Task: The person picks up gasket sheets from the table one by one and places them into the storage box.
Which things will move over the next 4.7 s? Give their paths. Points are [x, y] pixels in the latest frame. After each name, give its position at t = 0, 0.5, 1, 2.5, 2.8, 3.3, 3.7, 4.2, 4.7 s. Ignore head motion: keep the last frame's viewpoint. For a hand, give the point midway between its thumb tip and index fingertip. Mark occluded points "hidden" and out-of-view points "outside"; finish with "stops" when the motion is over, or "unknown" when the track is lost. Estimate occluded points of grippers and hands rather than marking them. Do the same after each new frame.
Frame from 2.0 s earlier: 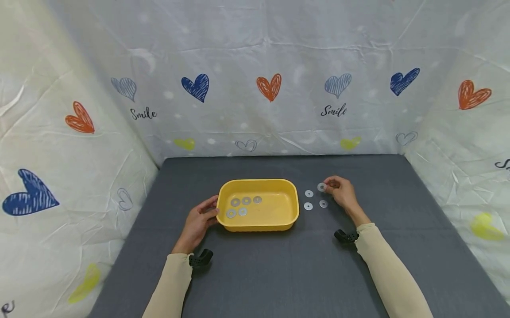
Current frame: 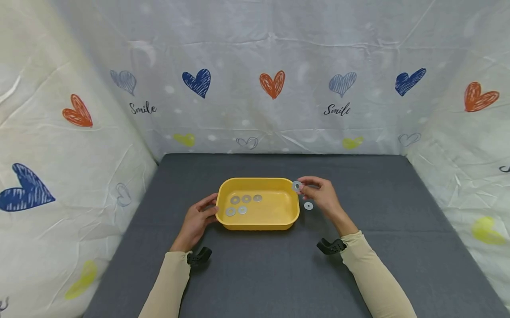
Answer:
round silver gasket washer: [297, 186] [289, 187] [276, 187] [253, 199] [253, 203] [255, 207] stops
right hand: [283, 183] [275, 183] [263, 184] [241, 196] [241, 199] [242, 202] [245, 199] [247, 192] [261, 193]

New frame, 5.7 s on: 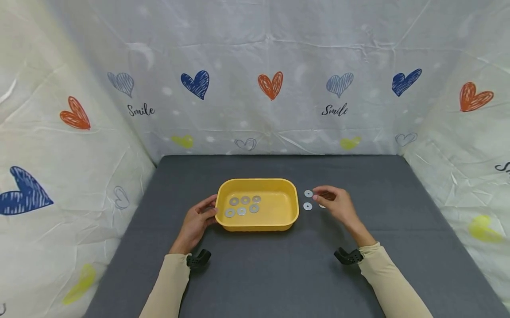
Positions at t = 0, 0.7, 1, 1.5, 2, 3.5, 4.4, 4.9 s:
round silver gasket washer: [322, 205] [322, 205] [322, 205] [322, 205] [323, 205] [322, 205] [310, 200] [301, 197]
right hand: [297, 193] [305, 196] [308, 198] [308, 201] [307, 202] [307, 202] [296, 195] [285, 193]

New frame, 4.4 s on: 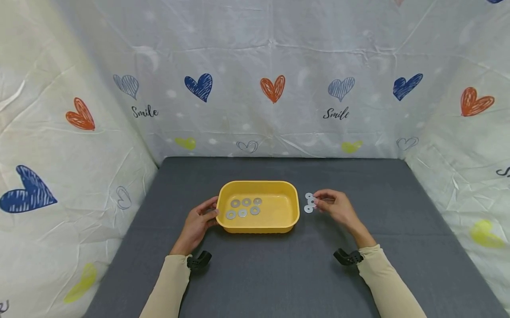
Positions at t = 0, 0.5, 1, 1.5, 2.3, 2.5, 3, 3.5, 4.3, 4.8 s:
round silver gasket washer: [312, 202] [302, 200] [289, 200] [278, 200] [263, 202] [260, 202] [253, 205] [246, 210] [241, 220] [243, 221]
right hand: [297, 198] [287, 195] [274, 196] [264, 196] [250, 198] [247, 198] [240, 201] [234, 206] [229, 215] [232, 214]

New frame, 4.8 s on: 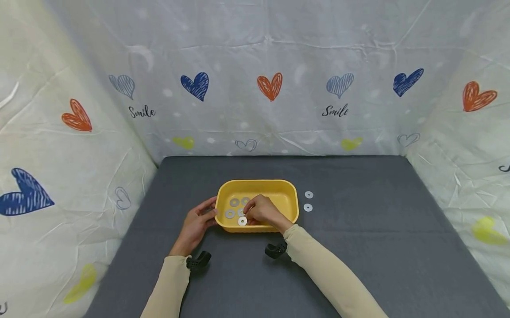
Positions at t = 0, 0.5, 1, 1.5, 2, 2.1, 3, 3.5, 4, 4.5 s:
right hand: [231, 214] [236, 203] [241, 200] [263, 198] [284, 193] [286, 193] [296, 189] [294, 192] stops

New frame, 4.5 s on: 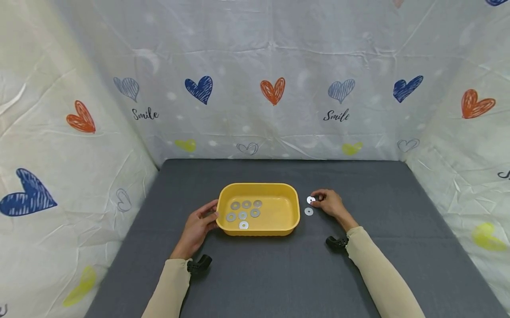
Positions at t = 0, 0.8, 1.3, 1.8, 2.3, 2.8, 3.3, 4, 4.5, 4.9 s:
round silver gasket washer: [311, 200] [316, 197] [315, 196] [309, 195] [301, 193] [290, 192] [272, 197] [261, 208] [259, 218] [260, 220]
right hand: [295, 198] [300, 194] [299, 193] [294, 191] [285, 189] [275, 189] [257, 194] [247, 204] [245, 213] [246, 213]

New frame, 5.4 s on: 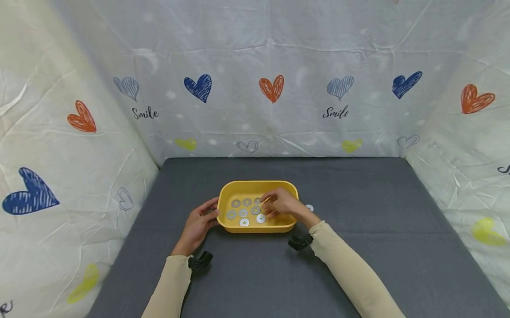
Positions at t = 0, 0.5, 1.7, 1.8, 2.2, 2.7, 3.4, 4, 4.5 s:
right hand: [247, 203] [255, 193] [293, 191] [294, 191] [296, 193] [295, 198] [293, 205] [293, 207] [298, 204]

